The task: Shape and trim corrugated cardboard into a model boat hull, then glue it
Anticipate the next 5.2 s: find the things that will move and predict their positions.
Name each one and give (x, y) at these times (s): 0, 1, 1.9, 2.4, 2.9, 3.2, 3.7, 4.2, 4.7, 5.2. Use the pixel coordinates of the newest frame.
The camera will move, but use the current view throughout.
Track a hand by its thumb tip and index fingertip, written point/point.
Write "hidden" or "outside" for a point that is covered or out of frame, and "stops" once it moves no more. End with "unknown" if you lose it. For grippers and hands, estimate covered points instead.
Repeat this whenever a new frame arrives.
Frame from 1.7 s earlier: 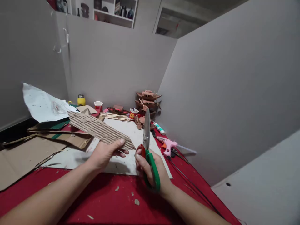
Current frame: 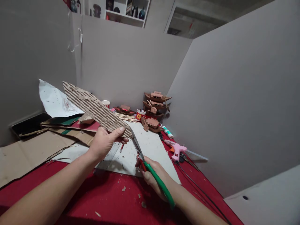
pointed corrugated cardboard strip: (96, 111) (102, 115) (107, 116) (129, 136) (144, 127) (143, 133) (148, 139) (150, 147) (143, 151) (142, 154)
green and orange scissors: (144, 162) (145, 163) (146, 165) (146, 135) (156, 125) (155, 128) (161, 134) (163, 139) (155, 142) (154, 143)
left hand: (126, 128)/(126, 131) (130, 133)/(129, 140) (130, 137)/(128, 144) (138, 164)/(136, 164) (123, 154)/(125, 150) (134, 179)/(131, 160) outside (74, 192)/(76, 176) (72, 164)/(73, 147) (45, 218)/(41, 217)
right hand: (141, 172)/(139, 171) (141, 168)/(144, 175) (140, 172)/(141, 174) (133, 143)/(135, 145) (144, 128)/(141, 124) (144, 133)/(140, 128) (148, 140)/(145, 134) (150, 147)/(146, 140) (144, 151)/(142, 146) (143, 154)/(141, 148)

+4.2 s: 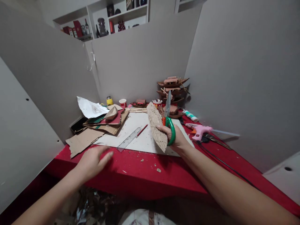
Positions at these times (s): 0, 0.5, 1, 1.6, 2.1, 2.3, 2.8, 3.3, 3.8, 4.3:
pointed corrugated cardboard strip: (157, 127) (153, 131) (152, 133) (154, 129) (150, 137) (149, 139) (147, 144) (145, 144) (136, 133) (137, 126)
green and orange scissors: (168, 119) (161, 123) (160, 124) (162, 123) (159, 131) (157, 130) (161, 127) (156, 133) (158, 134) (153, 136)
left hand: (109, 156)/(109, 150) (106, 145)/(104, 136) (98, 167)/(95, 169) (146, 184)/(150, 161) (105, 177)/(105, 173) (129, 151)/(130, 148) (146, 127)/(150, 130) (146, 130)/(148, 135) (131, 118)/(131, 124) (130, 112)/(130, 117)
right hand: (156, 127)/(154, 123) (152, 130)/(152, 128) (151, 132)/(152, 130) (153, 131)/(155, 128) (149, 137)/(152, 137) (146, 138)/(147, 136) (149, 132)/(153, 133) (147, 136)/(150, 137) (154, 135)/(151, 141) (152, 138)/(149, 145)

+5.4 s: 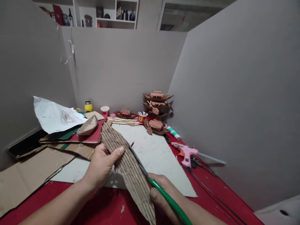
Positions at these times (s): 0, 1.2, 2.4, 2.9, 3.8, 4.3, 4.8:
pointed corrugated cardboard strip: (129, 169) (135, 183) (134, 182) (129, 185) (128, 187) (128, 189) (127, 191)
left hand: (126, 147)/(122, 151) (134, 158)/(130, 166) (134, 160)/(134, 162) (126, 149)/(128, 160) (127, 151)/(127, 155) (130, 155)/(130, 162) (126, 149)/(128, 152)
right hand: (149, 191)/(144, 197) (153, 187)/(133, 190) (150, 192)/(142, 187) (149, 193)/(148, 195) (150, 195)/(149, 200) (149, 194)/(146, 197) (146, 197)/(145, 199)

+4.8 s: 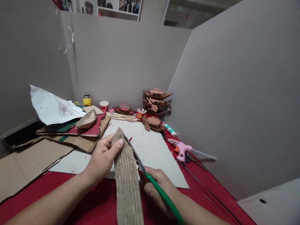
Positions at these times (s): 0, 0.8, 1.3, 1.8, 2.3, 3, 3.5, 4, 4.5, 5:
pointed corrugated cardboard strip: (127, 180) (134, 185) (118, 195) (108, 179) (104, 133) (93, 122) (95, 122) (97, 123) (100, 129) (99, 128)
green and orange scissors: (146, 174) (146, 173) (163, 164) (170, 154) (157, 165) (145, 172) (145, 176) (144, 177) (144, 175) (145, 175)
left hand: (127, 141)/(128, 144) (134, 148)/(135, 153) (139, 164)/(138, 169) (137, 157)/(136, 164) (130, 145)/(129, 153) (118, 135)/(113, 141) (119, 137)/(114, 140) (119, 137)/(115, 139) (123, 143)/(117, 155) (121, 139)/(119, 144)
right hand: (144, 185)/(143, 188) (144, 182)/(141, 187) (154, 172)/(152, 175) (154, 159)/(154, 161) (146, 171)/(146, 173) (145, 191)/(144, 182) (149, 191)/(143, 187) (146, 188)/(147, 190) (144, 183)/(146, 187) (143, 187)/(147, 187)

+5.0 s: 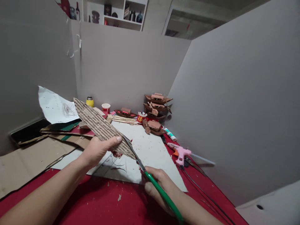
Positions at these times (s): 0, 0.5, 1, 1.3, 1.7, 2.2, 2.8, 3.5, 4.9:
pointed corrugated cardboard strip: (103, 128) (108, 134) (111, 137) (112, 139) (104, 130) (92, 124) (94, 125) (96, 126) (101, 130)
green and orange scissors: (145, 173) (147, 174) (146, 174) (147, 173) (149, 164) (151, 163) (165, 166) stops
left hand: (123, 139)/(121, 144) (126, 146)/(125, 152) (129, 150)/(128, 156) (130, 151)/(128, 155) (121, 136)/(121, 141) (111, 129)/(110, 131) (114, 133)/(114, 135) (114, 134)/(113, 137) (116, 138)/(116, 141)
right hand: (143, 185)/(147, 187) (145, 186)/(147, 189) (142, 183)/(144, 186) (142, 182)/(144, 184) (142, 168)/(150, 177) (151, 163)/(154, 166) (125, 158)/(125, 147) (121, 174)/(117, 176) (132, 147)/(130, 148)

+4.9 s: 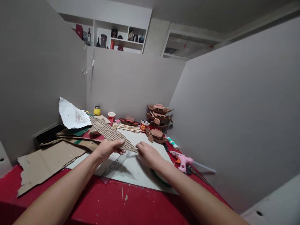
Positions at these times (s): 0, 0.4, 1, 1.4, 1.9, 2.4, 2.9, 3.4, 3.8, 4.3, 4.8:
pointed corrugated cardboard strip: (112, 134) (128, 151) (135, 151) (137, 159) (138, 160) (141, 161) (152, 157) (165, 151) (156, 161) (139, 169) (141, 164)
cardboard boat hull: (95, 129) (95, 129) (95, 129) (95, 129) (95, 129) (95, 129) (103, 125) (142, 164) (153, 173) stops
left hand: (126, 141)/(126, 144) (136, 161)/(135, 160) (136, 154)/(135, 157) (137, 156)/(139, 155) (138, 155)/(138, 160) (135, 154)/(134, 161) (99, 133)/(100, 134) (135, 185)/(139, 187) (136, 156)/(134, 154) (148, 150)/(144, 150) (125, 177)/(137, 165)
right hand: (139, 152)/(136, 153) (133, 156)/(133, 160) (138, 158)/(138, 159) (137, 160)/(135, 158) (137, 157)/(137, 162) (140, 154)/(139, 158) (152, 150)/(151, 151) (166, 147)/(164, 147) (155, 151)/(156, 154) (145, 150)/(145, 153) (150, 148)/(149, 145)

